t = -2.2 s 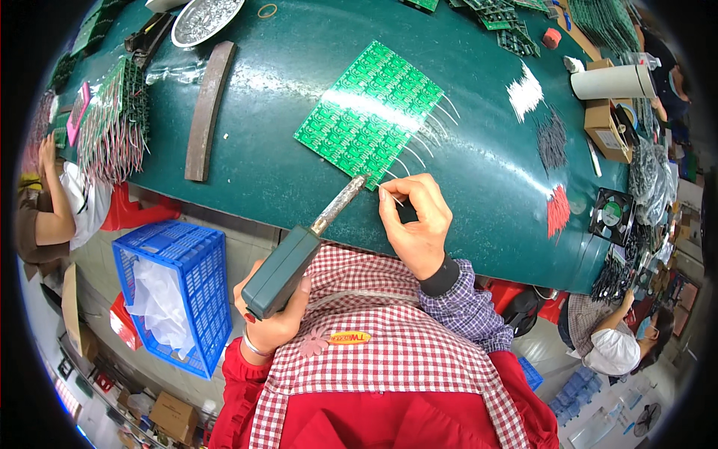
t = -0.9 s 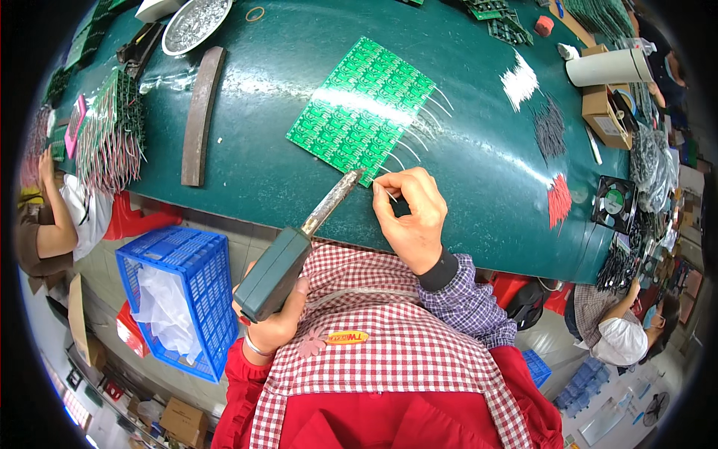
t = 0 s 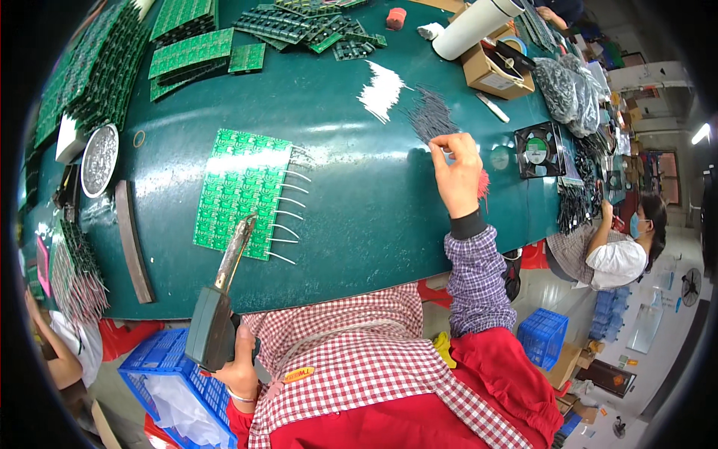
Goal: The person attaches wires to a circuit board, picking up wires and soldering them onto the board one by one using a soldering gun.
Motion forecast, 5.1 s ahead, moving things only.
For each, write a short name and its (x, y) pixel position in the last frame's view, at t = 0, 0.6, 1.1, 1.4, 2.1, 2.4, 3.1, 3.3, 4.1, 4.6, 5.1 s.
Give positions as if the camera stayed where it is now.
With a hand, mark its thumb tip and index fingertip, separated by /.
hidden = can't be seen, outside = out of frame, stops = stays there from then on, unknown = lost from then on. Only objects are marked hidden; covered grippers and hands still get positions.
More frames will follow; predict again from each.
dark green soldering gun: (215, 308) (215, 303) (216, 300) (216, 300) (216, 300) (216, 300) (216, 302) (222, 301) (234, 281) stops
left hand: (238, 326)/(225, 312) (236, 321)/(222, 306) (236, 321)/(222, 305) (234, 319)/(220, 304) (234, 318)/(221, 303) (234, 320)/(221, 306) (235, 320)/(219, 306) (246, 322)/(230, 310) (254, 306)/(241, 300) stops
right hand: (432, 147)/(435, 145) (428, 140)/(434, 138) (436, 139)/(437, 133) (441, 137)/(440, 132) (450, 133)/(447, 128) (444, 139)/(438, 137) (433, 145)/(430, 146) (435, 145)/(432, 147) (436, 142)/(439, 146) stops

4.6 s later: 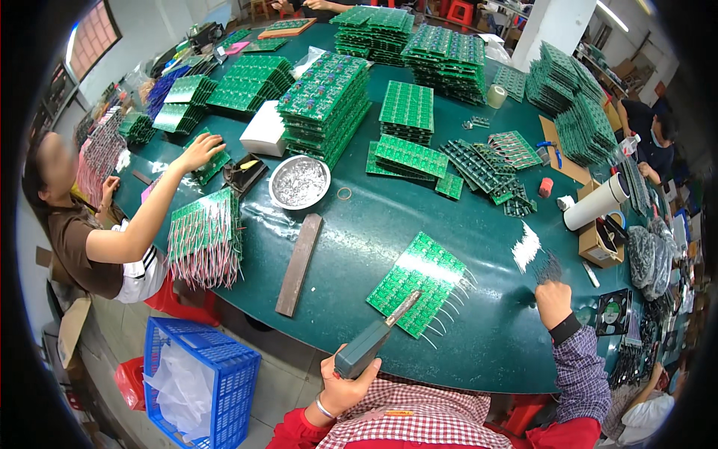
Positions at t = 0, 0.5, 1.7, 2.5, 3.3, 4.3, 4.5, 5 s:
dark green soldering gun: (374, 337) (373, 338) (361, 315) (396, 314) (397, 316) (397, 316) (396, 316) (390, 317)
small bunch of black wires: (537, 291) (540, 291) (471, 272) (462, 276) stops
left hand: (378, 362)/(371, 353) (378, 362)/(372, 352) (378, 347)/(368, 320) (403, 338)/(393, 322) (402, 340)/(396, 328) (401, 340)/(397, 328) (400, 341)/(396, 329) (395, 342)/(389, 325)
right hand: (542, 296)/(543, 299) (544, 296)/(544, 299) (478, 278)/(479, 271) (467, 284)/(467, 275) stops

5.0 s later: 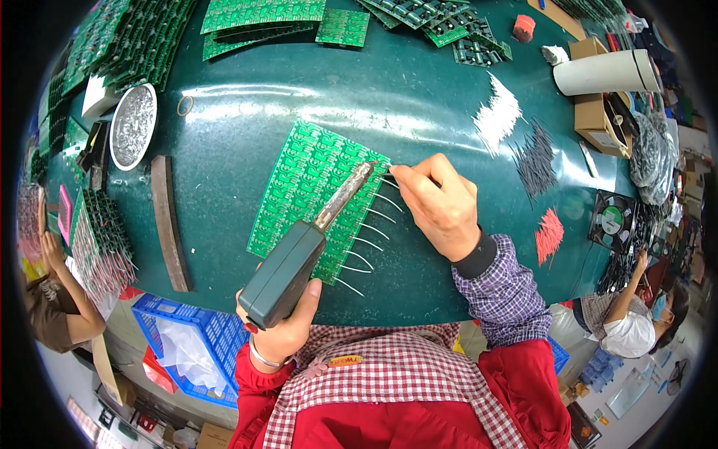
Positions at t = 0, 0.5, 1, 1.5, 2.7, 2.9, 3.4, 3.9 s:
dark green soldering gun: (297, 254) (298, 257) (294, 265) (300, 264) (292, 267) (294, 264) (297, 262) (288, 266)
left hand: (313, 286)/(298, 266) (314, 289)/(301, 270) (312, 294)/(298, 278) (315, 293)/(302, 278) (304, 293)/(294, 276) (306, 293)/(295, 277) (308, 293)/(298, 277) (305, 295)/(292, 280)

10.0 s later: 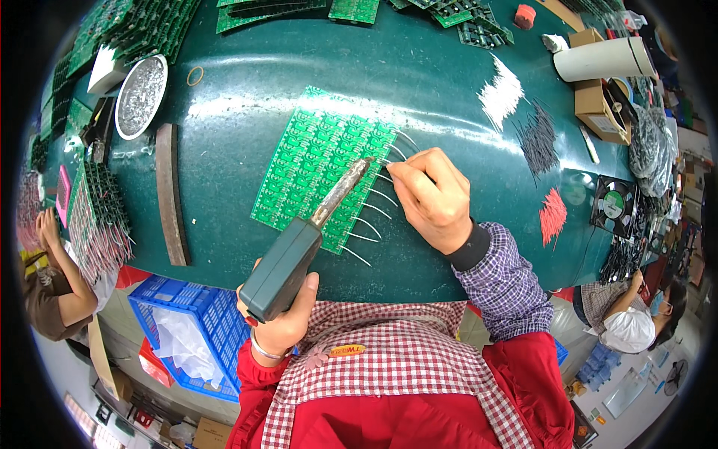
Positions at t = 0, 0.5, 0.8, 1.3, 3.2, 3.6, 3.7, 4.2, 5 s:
dark green soldering gun: (295, 250) (294, 251) (291, 257) (295, 259) (290, 263) (293, 262) (293, 263) (285, 265) (292, 273)
small bunch of black wires: (388, 164) (388, 163) (385, 178) (383, 178) hidden hidden (382, 178) (381, 186) (376, 189)
left hand: (313, 281)/(298, 264) (312, 281)/(296, 264) (310, 286)/(295, 269) (309, 287)/(296, 271) (307, 290)/(293, 274) (309, 290)/(297, 276) (310, 290)/(297, 276) (304, 294)/(288, 277) (308, 300)/(295, 282)
right hand: (399, 175)/(398, 169) (399, 173)/(399, 168) (396, 183)/(396, 178) (392, 189)/(391, 182) unknown

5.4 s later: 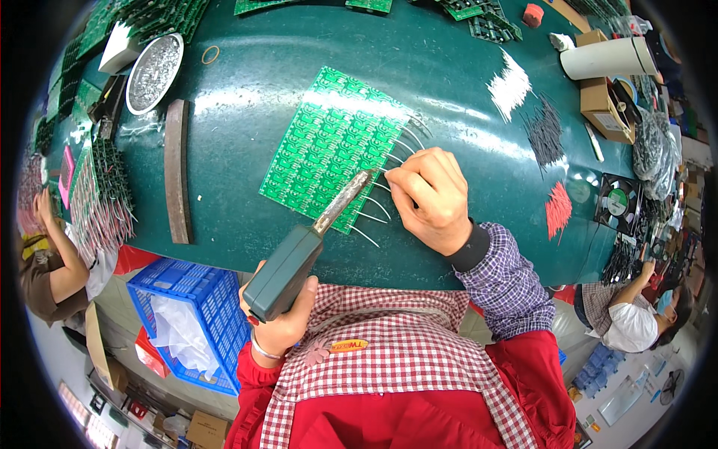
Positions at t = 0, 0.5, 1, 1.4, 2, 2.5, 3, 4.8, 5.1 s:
dark green soldering gun: (296, 255) (297, 255) (292, 258) (296, 256) (288, 262) (296, 257) (292, 259) (171, 211) (181, 206)
left hand: (311, 284)/(299, 268) (311, 283)/(299, 266) (310, 285)/(298, 269) (312, 284)/(300, 269) (307, 286)/(294, 270) (310, 286)/(299, 267) (308, 286)/(296, 269) (212, 230)/(185, 201) (223, 228)/(197, 200)

